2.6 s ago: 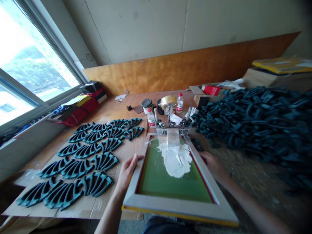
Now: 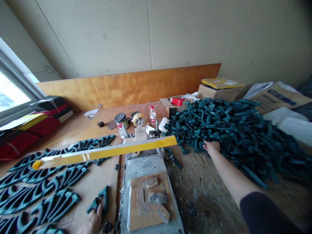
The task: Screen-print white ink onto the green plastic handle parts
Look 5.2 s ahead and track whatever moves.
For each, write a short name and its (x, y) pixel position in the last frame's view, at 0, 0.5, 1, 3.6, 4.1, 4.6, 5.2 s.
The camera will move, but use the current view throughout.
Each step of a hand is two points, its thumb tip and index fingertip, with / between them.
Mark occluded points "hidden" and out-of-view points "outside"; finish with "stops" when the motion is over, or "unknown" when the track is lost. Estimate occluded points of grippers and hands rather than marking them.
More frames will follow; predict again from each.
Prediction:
aluminum screen-printing frame with green mesh: (119, 149) (142, 140) (146, 200) (124, 147) (124, 147) (137, 202) (145, 197)
ink-covered squeegee: (140, 134) (140, 134) (140, 134) (140, 134) (140, 134) (140, 134) (135, 213)
green plastic handle: (113, 204) (95, 210) stops
green plastic handle: hidden (155, 185) hidden hidden (87, 220) stops

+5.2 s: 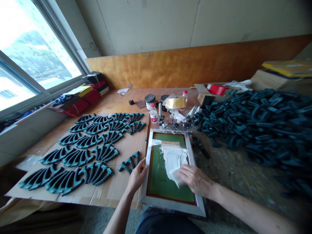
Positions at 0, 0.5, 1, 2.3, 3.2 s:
aluminum screen-printing frame with green mesh: (172, 169) (171, 169) (180, 139) (184, 124) (177, 165)
ink-covered squeegee: (179, 176) (179, 169) (181, 116) stops
green plastic handle: hidden hidden (180, 167) (121, 174) hidden
left hand: (147, 165)/(146, 159) (147, 165)/(146, 158) (136, 129)/(142, 131) (124, 171)/(127, 180) (138, 151)/(145, 152)
right hand: (185, 175)/(181, 178) (179, 168)/(176, 167) (191, 152)/(195, 155) (214, 140)/(210, 140) (195, 156)/(194, 153)

